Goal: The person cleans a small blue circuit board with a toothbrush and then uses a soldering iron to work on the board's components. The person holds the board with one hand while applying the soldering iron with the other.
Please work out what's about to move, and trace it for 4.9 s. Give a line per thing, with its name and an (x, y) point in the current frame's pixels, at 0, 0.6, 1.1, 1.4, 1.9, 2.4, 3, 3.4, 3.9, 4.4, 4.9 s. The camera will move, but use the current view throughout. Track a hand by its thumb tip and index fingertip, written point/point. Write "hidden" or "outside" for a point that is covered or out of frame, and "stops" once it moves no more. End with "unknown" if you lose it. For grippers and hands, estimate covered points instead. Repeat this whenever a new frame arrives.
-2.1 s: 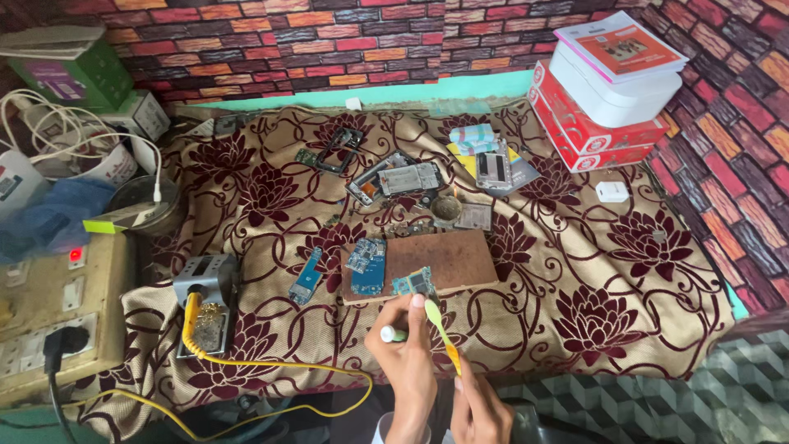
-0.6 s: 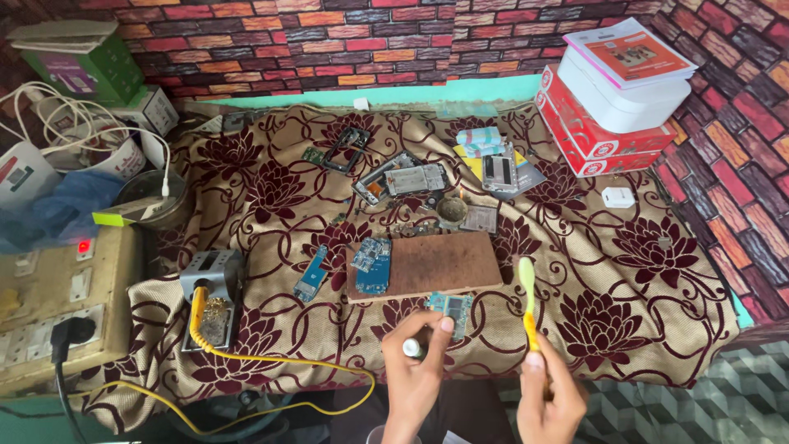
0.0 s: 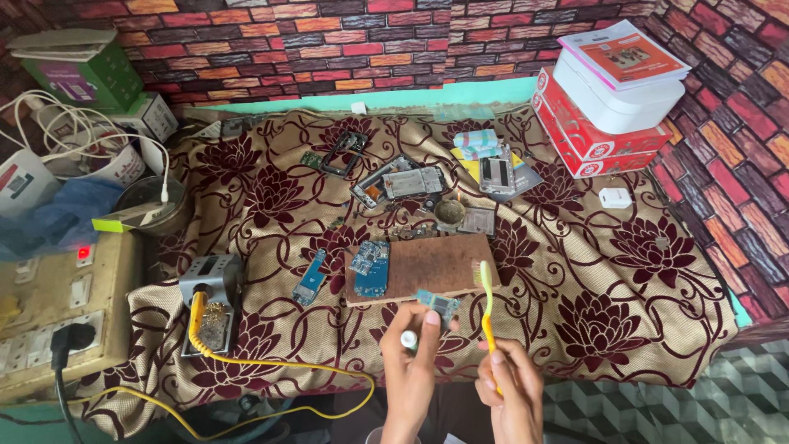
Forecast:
small blue circuit board: (438, 305) (428, 299) (435, 282) (437, 290) (436, 283) (434, 290) (427, 279) (428, 279) (425, 270) (425, 274) (428, 280)
yellow and green toothbrush: (487, 323) (493, 326) (462, 340) (473, 319) (456, 327) (465, 314) (497, 306) (465, 307) (450, 295) (443, 287) (448, 292)
small green tube with white cap: (409, 340) (405, 332) (419, 324) (418, 324) (414, 321) (408, 321) (415, 286) hidden hidden hidden (417, 284)
left hand: (433, 313)/(442, 322) (430, 311)/(455, 307) (441, 314)/(452, 295) (441, 308)/(457, 302) (435, 310)/(452, 298) (430, 305)/(446, 299) (417, 286)/(421, 274) (421, 277)/(410, 259) (414, 276)/(412, 271) (408, 287)/(415, 273) (410, 289)/(420, 274)
right hand: (497, 354)/(481, 348) (501, 359)/(488, 348) (479, 365)/(481, 347) (487, 344)/(490, 325) (473, 354)/(474, 332) (475, 345)/(479, 324) (503, 335)/(504, 321) (478, 331)/(475, 308) (466, 328)/(463, 294) (460, 324)/(454, 283) (464, 329)/(461, 290)

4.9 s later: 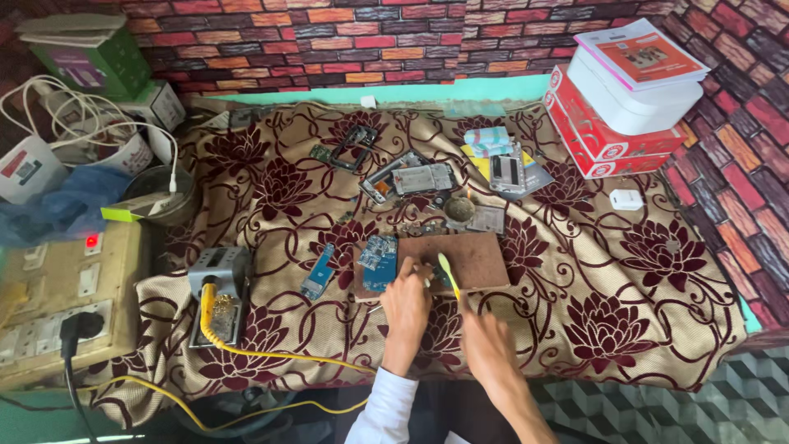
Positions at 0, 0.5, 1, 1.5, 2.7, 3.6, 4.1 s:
yellow and green toothbrush: (456, 291) (446, 287) (446, 293) (447, 308) (497, 311) (526, 237) (499, 260)
left hand: (419, 288)/(429, 273) (419, 286)/(426, 273) (418, 282)/(417, 247) (411, 293)/(413, 256) (412, 292)/(419, 262) stops
right hand: (472, 328)/(470, 290) (461, 323)/(458, 286) (465, 330)/(458, 295) (466, 344)/(459, 312) (513, 339)/(508, 311) (535, 257)/(531, 255) (509, 277)/(509, 275)

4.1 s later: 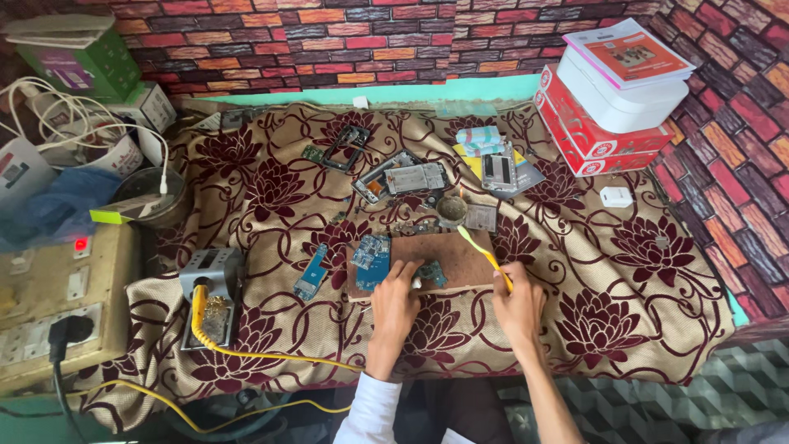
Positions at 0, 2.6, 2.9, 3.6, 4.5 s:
yellow soldering iron: (199, 296) (197, 301) (273, 286) (530, 235) (508, 227)
left hand: (405, 291)/(419, 260) outside outside (365, 264)/(376, 275) (391, 262)/(390, 279)
right hand: (501, 276)/(502, 274) (207, 315)/(193, 302) (282, 293)/(274, 288) (530, 225)/(531, 228) (497, 226)/(499, 219)

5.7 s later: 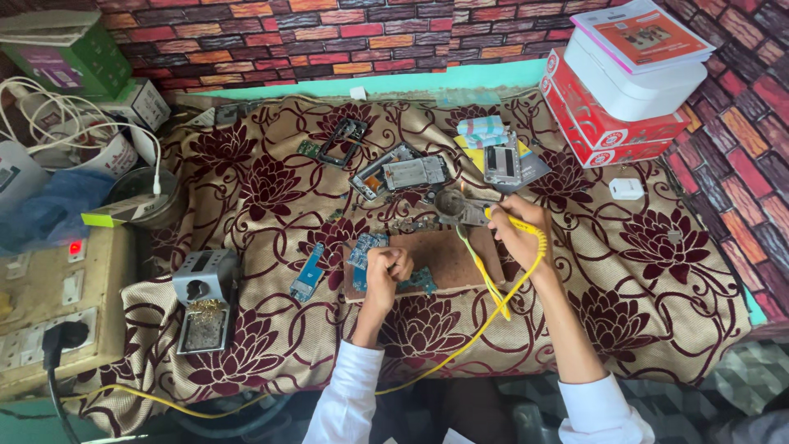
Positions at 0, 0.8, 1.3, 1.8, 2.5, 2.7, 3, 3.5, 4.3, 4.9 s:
yellow soldering iron: (497, 216) (504, 311) (494, 317) (492, 323) (485, 319) (489, 316) (495, 307) (491, 314) (487, 322) (493, 315)
right hand: (494, 209)/(492, 215) (508, 308)/(510, 320) (498, 314)/(499, 327) (498, 318)/(499, 333) (486, 315)/(490, 331) (492, 310)/(494, 325) (500, 301)/(501, 318) (495, 306)/(497, 323) (489, 317)/(489, 326) (498, 309)/(503, 329)

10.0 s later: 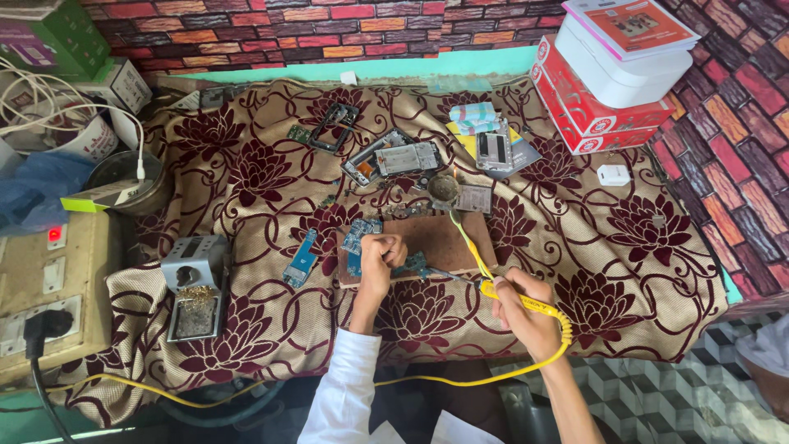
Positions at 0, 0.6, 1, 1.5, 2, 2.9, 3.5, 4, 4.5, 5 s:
yellow soldering iron: (492, 290) (491, 285) (503, 288) (490, 298) (473, 309) (485, 307) (483, 305) (486, 294) (487, 285) (490, 292)
right hand: (498, 283)/(501, 302) (494, 281)/(496, 297) (511, 283)/(510, 297) (493, 296)/(492, 305) (467, 309)/(473, 313) (491, 302)/(493, 316) (487, 299)/(490, 314) (491, 288)/(496, 305) (489, 279)/(492, 295) (496, 285)/(500, 303)

